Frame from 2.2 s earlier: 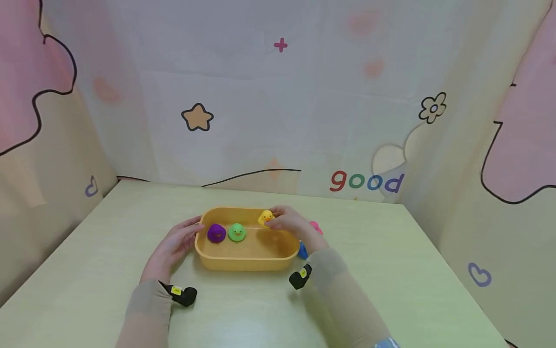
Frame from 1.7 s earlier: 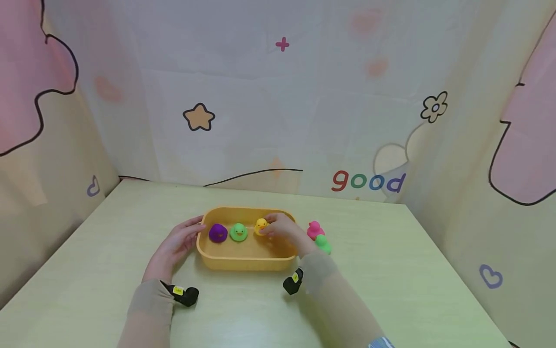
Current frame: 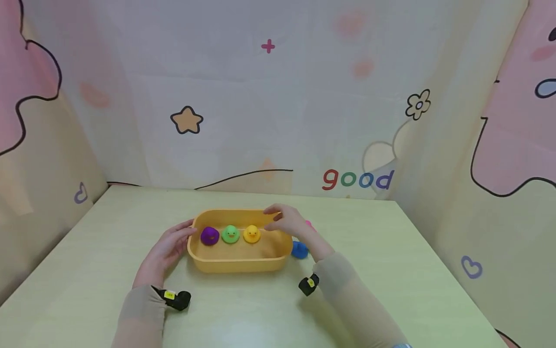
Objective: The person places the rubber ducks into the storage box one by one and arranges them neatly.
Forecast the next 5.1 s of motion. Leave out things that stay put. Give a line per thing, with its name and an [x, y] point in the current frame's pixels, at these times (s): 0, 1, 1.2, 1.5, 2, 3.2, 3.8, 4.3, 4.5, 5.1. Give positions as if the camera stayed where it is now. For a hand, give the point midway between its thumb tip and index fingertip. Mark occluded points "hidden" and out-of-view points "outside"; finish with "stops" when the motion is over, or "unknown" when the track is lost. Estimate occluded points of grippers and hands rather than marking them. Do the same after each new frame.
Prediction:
green rubber duck: [315, 245] [315, 245] [315, 245] [315, 244] [315, 244] [328, 241] stops
right hand: [268, 217] [311, 226] [311, 229] [311, 231] [311, 234] [326, 234] [327, 237] stops

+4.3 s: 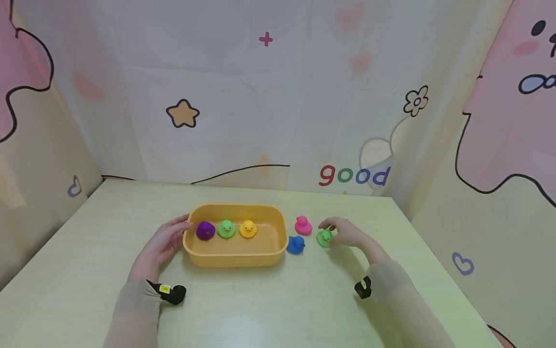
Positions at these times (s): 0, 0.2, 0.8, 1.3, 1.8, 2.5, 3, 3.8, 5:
green rubber duck: [325, 238] [325, 237] [326, 237] [325, 237] [327, 234] [326, 219] [298, 207] [224, 220] [205, 243]
right hand: [322, 232] [323, 232] [326, 232] [325, 233] [327, 229] [324, 216] [298, 203] [229, 217] [213, 239]

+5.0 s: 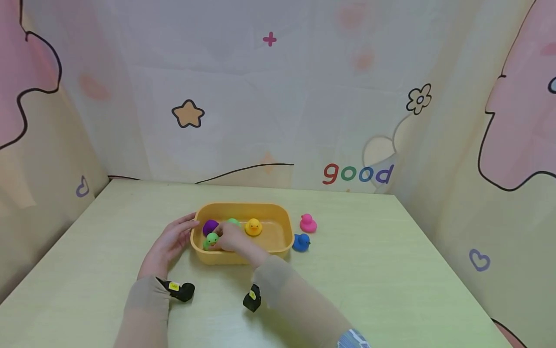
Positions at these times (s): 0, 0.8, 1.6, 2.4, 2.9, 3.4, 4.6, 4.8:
blue rubber duck: [301, 243] [301, 243] [301, 243] [301, 243] [301, 243] [301, 242] [319, 237] [320, 238]
right hand: [219, 238] [222, 239] [273, 216] [305, 226] [305, 232] [304, 235] [320, 231] [320, 232]

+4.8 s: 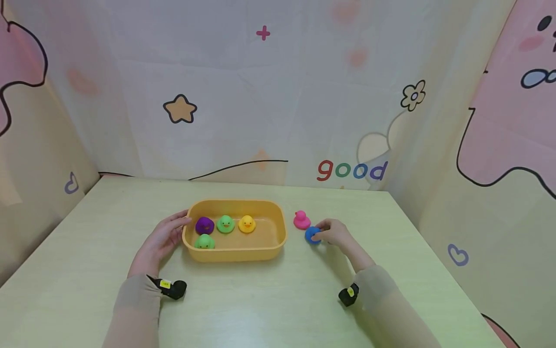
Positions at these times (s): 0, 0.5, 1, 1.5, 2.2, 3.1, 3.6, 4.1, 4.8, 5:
blue rubber duck: [314, 235] [314, 236] [313, 236] [313, 236] [313, 235] [313, 216] [291, 205] [260, 205] [232, 222] [229, 227]
right hand: [314, 229] [315, 227] [317, 226] [313, 232] [313, 230] [312, 213] [292, 202] [263, 203] [237, 218] [234, 223]

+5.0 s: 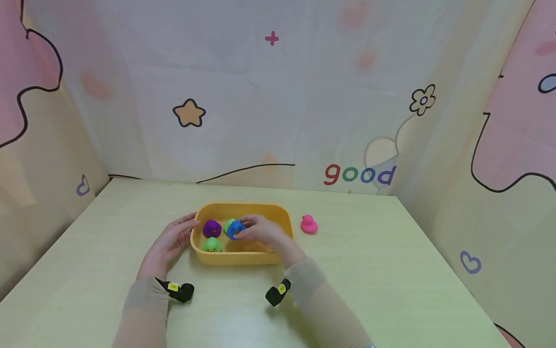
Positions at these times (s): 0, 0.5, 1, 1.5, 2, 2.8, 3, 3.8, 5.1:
blue rubber duck: [235, 230] [233, 238] [232, 242] stops
right hand: [241, 226] [236, 234] [235, 238] [238, 238] [269, 214] [307, 213] [307, 218] [310, 217] [317, 222]

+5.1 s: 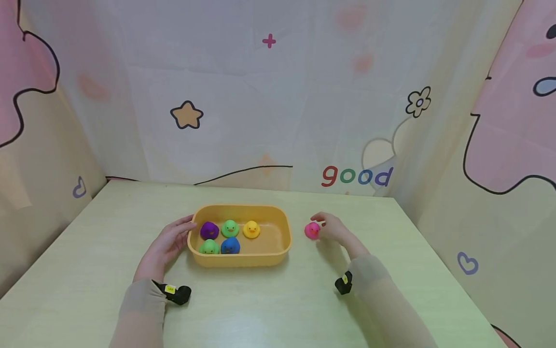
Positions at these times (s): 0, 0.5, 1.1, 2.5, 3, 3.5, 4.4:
pink rubber duck: [312, 230] [313, 231] [313, 231] [313, 227] [309, 215] [287, 206] [253, 231]
right hand: [314, 223] [319, 210] [316, 216] [313, 222] [309, 211] [287, 204] [256, 228]

